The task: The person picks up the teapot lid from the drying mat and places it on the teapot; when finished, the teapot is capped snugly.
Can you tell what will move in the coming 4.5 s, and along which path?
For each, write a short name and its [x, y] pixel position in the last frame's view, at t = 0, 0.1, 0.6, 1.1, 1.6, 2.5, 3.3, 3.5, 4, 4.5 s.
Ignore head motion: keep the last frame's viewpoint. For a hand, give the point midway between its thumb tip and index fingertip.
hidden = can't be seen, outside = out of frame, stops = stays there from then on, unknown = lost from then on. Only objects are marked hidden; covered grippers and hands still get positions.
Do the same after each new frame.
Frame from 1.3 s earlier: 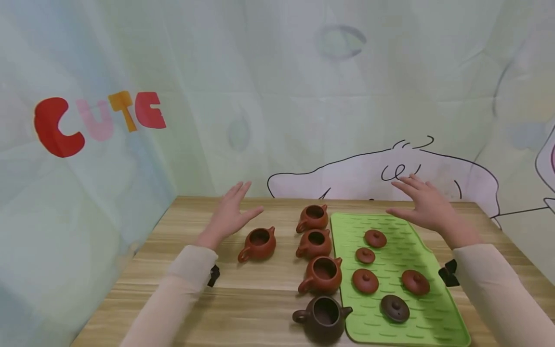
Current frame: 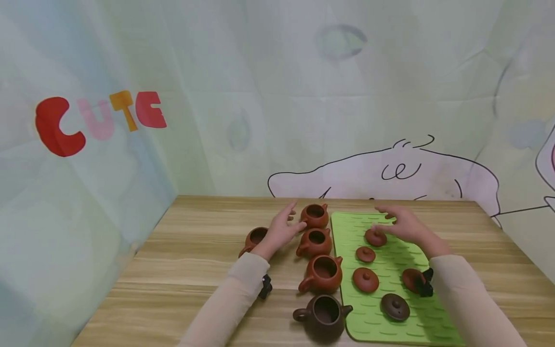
red-brown clay teapot lid: [376, 237] [376, 237] [376, 237] [375, 237] [375, 237] [348, 214] [325, 205] [321, 206] [315, 208] [315, 210]
left hand: [291, 210] [291, 211] [293, 217] [294, 220] stops
right hand: [362, 216] [361, 219] [360, 231] [362, 235] [363, 234] [337, 211] [314, 204] [310, 205] [303, 206] [303, 208]

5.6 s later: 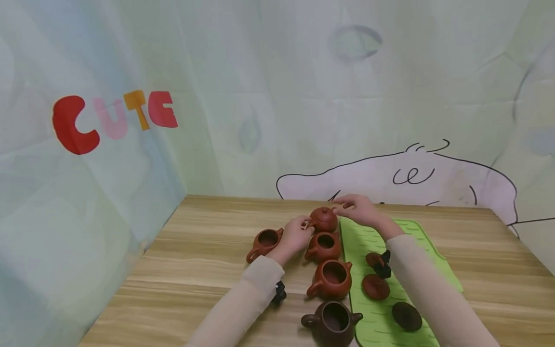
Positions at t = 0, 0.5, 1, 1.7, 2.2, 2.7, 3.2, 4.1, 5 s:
small red-brown clay teapot lid: [374, 259] [374, 259] [374, 259] [375, 259] [376, 260] [374, 255] [354, 237] [326, 238] [324, 240]
left hand: [302, 222] [301, 233] [303, 243] [303, 247] stops
right hand: [323, 206] [349, 213] [359, 235] [359, 252] [359, 256] [359, 251] [340, 235] [313, 234] [312, 237]

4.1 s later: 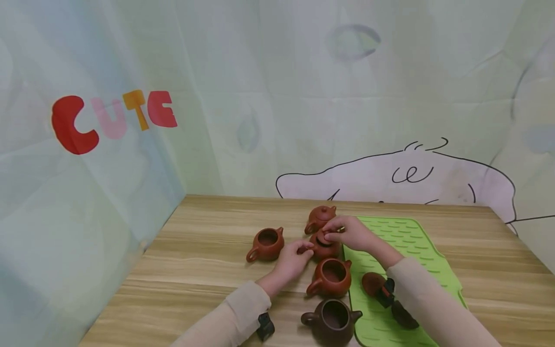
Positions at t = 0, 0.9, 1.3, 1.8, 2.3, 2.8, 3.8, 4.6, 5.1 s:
red-brown clay teapot lid: [374, 284] [374, 284] [374, 284] [374, 284] [374, 284] [374, 284] [375, 284] [371, 254] [339, 235]
left hand: [302, 248] [302, 247] [302, 248] [287, 242] [249, 237] [243, 243] [245, 249] stops
right hand: [313, 233] [312, 236] [311, 236] [327, 230] [356, 248] [358, 271] [359, 279] [356, 250] [326, 231]

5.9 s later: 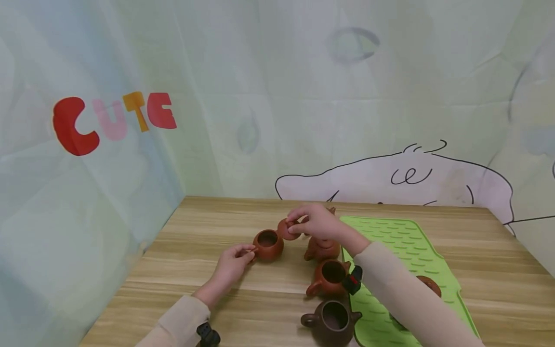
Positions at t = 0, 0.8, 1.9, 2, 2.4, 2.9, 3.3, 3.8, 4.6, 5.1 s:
red-brown clay teapot lid: [289, 229] [268, 233] [268, 239] stops
left hand: [244, 250] [244, 250] [244, 250] [245, 250] [245, 251] [246, 240] [268, 245] [297, 266] [307, 281] [307, 282]
right hand: [278, 226] [255, 228] [255, 235] [256, 234] [255, 233] [271, 213] [323, 215] [387, 239] [413, 274] [412, 280]

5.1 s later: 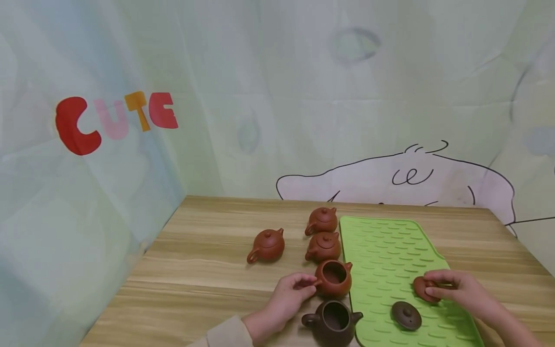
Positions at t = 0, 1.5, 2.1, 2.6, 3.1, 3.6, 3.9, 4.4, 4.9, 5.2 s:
red-brown clay teapot lid: [427, 289] [388, 263] [355, 263] [337, 269] stops
left hand: [308, 282] [308, 282] [308, 283] [308, 282] [308, 282] [308, 283] [308, 282] [299, 280] [303, 303] [304, 311]
right hand: [413, 281] [374, 257] [340, 259] [323, 263] [320, 266] [320, 266] [319, 266] [348, 265] [383, 287] [389, 299]

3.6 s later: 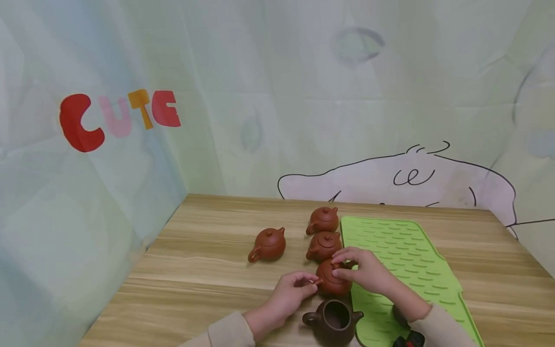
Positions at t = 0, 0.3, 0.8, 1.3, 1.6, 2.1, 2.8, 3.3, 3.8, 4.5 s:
dark brown clay teapot lid: [404, 316] [404, 316] [404, 316] [404, 316] [404, 316] [406, 315] [406, 313] [393, 297] [365, 301] hidden
left hand: [308, 282] [308, 281] [300, 279] [303, 302] [305, 310] stops
right hand: [321, 266] [320, 265] [349, 264] [384, 287] [390, 298] [391, 307] [390, 307] [379, 292] [352, 296] unknown

